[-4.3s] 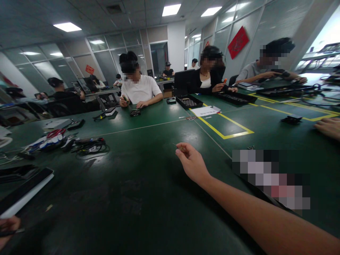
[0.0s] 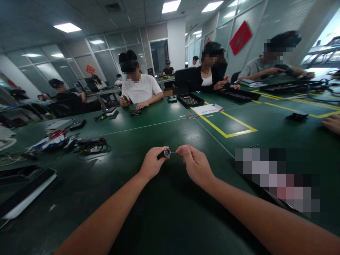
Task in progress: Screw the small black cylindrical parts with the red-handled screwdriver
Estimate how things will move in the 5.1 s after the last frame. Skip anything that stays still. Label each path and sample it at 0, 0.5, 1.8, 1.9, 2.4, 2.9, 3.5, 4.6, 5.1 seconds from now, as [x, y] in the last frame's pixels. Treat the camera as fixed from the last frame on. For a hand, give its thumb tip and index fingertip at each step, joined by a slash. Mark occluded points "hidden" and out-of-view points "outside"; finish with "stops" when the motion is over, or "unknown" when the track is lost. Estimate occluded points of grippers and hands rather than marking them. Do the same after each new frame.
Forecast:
right hand: [182, 147]/[176, 154] [183, 146]/[178, 152] [183, 148]/[181, 147] [183, 147]/[181, 149] [181, 147]/[179, 149] [187, 142]/[184, 146] [184, 144]/[182, 145] [182, 146]/[179, 150] [183, 147]/[180, 147]

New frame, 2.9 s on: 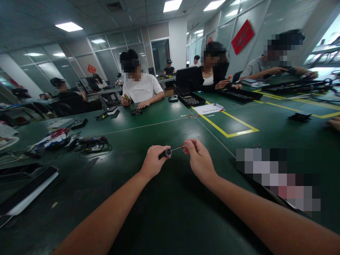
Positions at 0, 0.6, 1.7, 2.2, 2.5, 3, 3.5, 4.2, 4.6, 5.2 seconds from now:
right hand: [188, 141]/[185, 145] [186, 143]/[183, 144] [183, 145]/[180, 149] [184, 146]/[181, 146] [190, 139]/[187, 144] [186, 142]/[184, 145] [184, 144]/[181, 146] [180, 148]/[181, 146] [186, 143]/[181, 145] [185, 141]/[183, 144]

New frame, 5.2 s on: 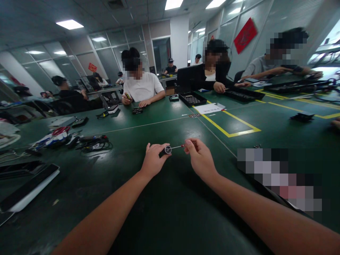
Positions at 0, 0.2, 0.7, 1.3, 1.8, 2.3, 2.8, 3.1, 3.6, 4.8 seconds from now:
red-handled screwdriver: [183, 146] [185, 145] [182, 148] [182, 149] [189, 145] [183, 146] [182, 148] [182, 150] [188, 145] [190, 141]
left hand: [169, 153]/[170, 146] [169, 153]/[170, 146] [169, 153]/[170, 145] [167, 153]/[169, 145] [167, 152]/[169, 145] [169, 154]/[170, 146] [169, 155]/[171, 148] [169, 154]/[170, 147] [166, 153]/[168, 145] [186, 157]/[185, 155]
right hand: [186, 140]/[184, 143] [188, 140]/[187, 143] [184, 144]/[181, 149] [186, 145]/[181, 146] [195, 137]/[191, 143] [186, 141]/[183, 144] [187, 144]/[183, 145] [186, 145]/[182, 146] [192, 138]/[190, 143] [188, 143]/[186, 132]

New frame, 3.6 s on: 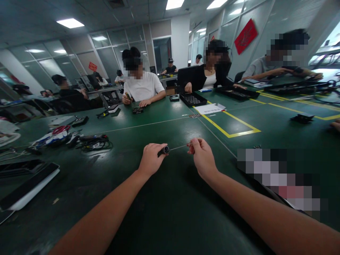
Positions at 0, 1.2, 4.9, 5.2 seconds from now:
left hand: [166, 153]/[168, 145] [186, 157]/[185, 155] unknown
right hand: [192, 137]/[190, 143] [188, 143]/[186, 131] [179, 150]/[178, 145] [179, 149]/[177, 145]

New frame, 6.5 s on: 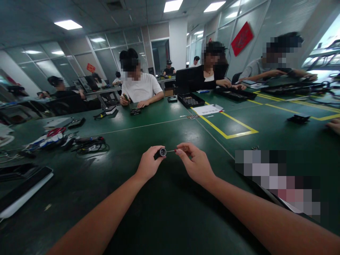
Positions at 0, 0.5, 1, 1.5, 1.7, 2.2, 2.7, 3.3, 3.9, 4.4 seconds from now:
red-handled screwdriver: [176, 151] [178, 152] [179, 153] [180, 151] [180, 149] [185, 147] [180, 149] [185, 144] [185, 140] [184, 141]
left hand: [164, 156]/[165, 148] [165, 156]/[168, 149] [166, 157]/[168, 148] [166, 156]/[168, 148] [166, 157]/[168, 148] [165, 158]/[168, 149] [166, 158]/[169, 149] [165, 156]/[166, 146] [169, 150]/[166, 147] [175, 157]/[172, 154]
right hand: [178, 151]/[176, 148] [181, 147]/[176, 151] [182, 146]/[176, 148] [185, 146]/[181, 147] [184, 145]/[182, 146] [190, 140]/[187, 144] [182, 146]/[180, 148] [189, 143]/[186, 143] [188, 144]/[186, 139] [188, 145]/[184, 141]

